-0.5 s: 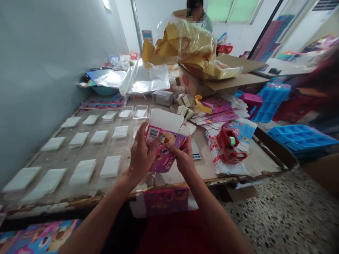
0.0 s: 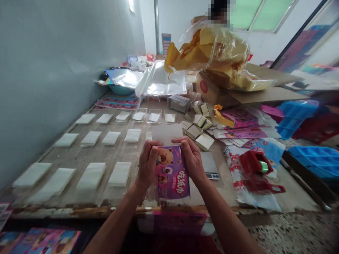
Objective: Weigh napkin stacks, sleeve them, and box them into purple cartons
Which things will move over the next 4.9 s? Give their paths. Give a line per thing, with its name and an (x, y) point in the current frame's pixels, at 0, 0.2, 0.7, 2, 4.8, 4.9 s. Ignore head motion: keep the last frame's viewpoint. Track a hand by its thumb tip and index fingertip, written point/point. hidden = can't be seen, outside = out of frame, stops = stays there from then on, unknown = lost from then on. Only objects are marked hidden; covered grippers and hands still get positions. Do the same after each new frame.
purple carton: (172, 171) (171, 171) (174, 176) (216, 227) hidden outside
white napkin stack in clear tray: (120, 174) (120, 174) (120, 174) (120, 174) (136, 170) (138, 181)
left hand: (155, 150)/(160, 150) (158, 148)/(165, 150) (170, 156)/(163, 156) (214, 201)/(205, 200) unknown
right hand: (180, 145)/(174, 148) (181, 141)/(180, 143) (181, 157)/(178, 151) (269, 178)/(270, 187) (151, 176)/(147, 167) (160, 182)/(151, 173)

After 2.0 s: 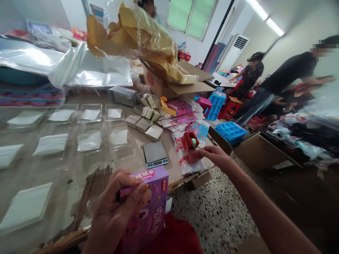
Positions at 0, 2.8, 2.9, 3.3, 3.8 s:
purple carton: (146, 208) hidden outside outside (56, 233)
white napkin stack in clear tray: (26, 206) (54, 190) (51, 206) outside hidden
right hand: (195, 149)/(197, 155) (82, 188)/(76, 179) (90, 191)/(78, 185) (107, 214)/(82, 231) (89, 185)/(89, 155)

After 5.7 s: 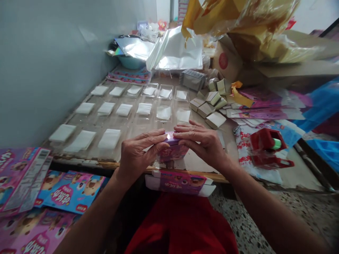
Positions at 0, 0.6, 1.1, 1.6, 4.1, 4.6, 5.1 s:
purple carton: (173, 148) (167, 145) (197, 190) (212, 208) outside stops
purple carton: (180, 183) (180, 183) hidden hidden (194, 193) (176, 154) (174, 145)
left hand: (167, 145)/(169, 137) (162, 145)/(161, 132) (192, 172)/(194, 165) (218, 180)/(214, 181) (176, 203)/(174, 191) (183, 157)/(178, 151) (178, 149)/(181, 141)
right hand: (181, 141)/(173, 136) (196, 151)/(203, 120) (287, 151)/(283, 159) (288, 168)/(281, 176) (182, 201)/(182, 199) unknown

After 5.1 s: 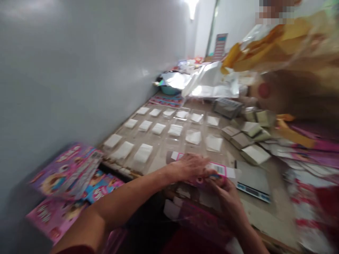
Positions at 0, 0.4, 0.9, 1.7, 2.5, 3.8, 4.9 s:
purple carton: (204, 173) (215, 159) (215, 250) (210, 244) (220, 252) outside (201, 203)
left hand: (209, 179)/(214, 171) (218, 150)/(204, 147) (195, 195)/(201, 192) (205, 200)/(201, 198) (213, 214)/(203, 197) (329, 234)/(295, 230) (186, 191)/(173, 174)
right hand: (205, 176)/(206, 180) (228, 176)/(252, 162) (234, 218)/(223, 194) (222, 210)/(218, 201) outside/(225, 212) outside (222, 252)/(220, 209)

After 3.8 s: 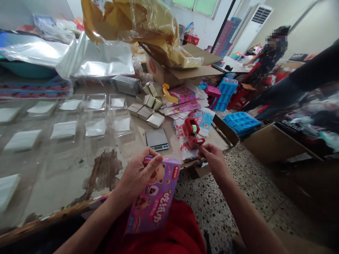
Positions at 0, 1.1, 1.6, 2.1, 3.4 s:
purple carton: (154, 196) (54, 216) outside hidden (84, 167)
white napkin stack in clear tray: (6, 192) (6, 192) (6, 192) (30, 192) hidden
left hand: (162, 155)/(158, 163) outside unknown
right hand: (199, 146)/(201, 151) (103, 232)/(104, 193) outside (48, 186)/(47, 177) (101, 157)/(111, 128)

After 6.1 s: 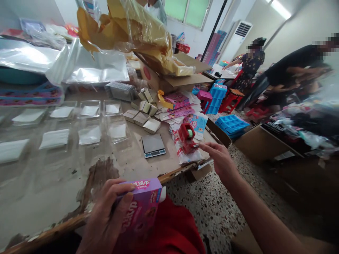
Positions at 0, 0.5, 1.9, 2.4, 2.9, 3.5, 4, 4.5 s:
purple carton: (137, 212) (148, 228) hidden hidden hidden hidden hidden hidden
purple carton: (133, 208) (133, 208) (133, 208) (133, 208) (133, 208) (120, 246) (116, 186) (105, 169)
left hand: (129, 196)/(132, 190) (153, 184)/(156, 193) unknown
right hand: (199, 144)/(199, 149) (196, 156)/(199, 159) unknown

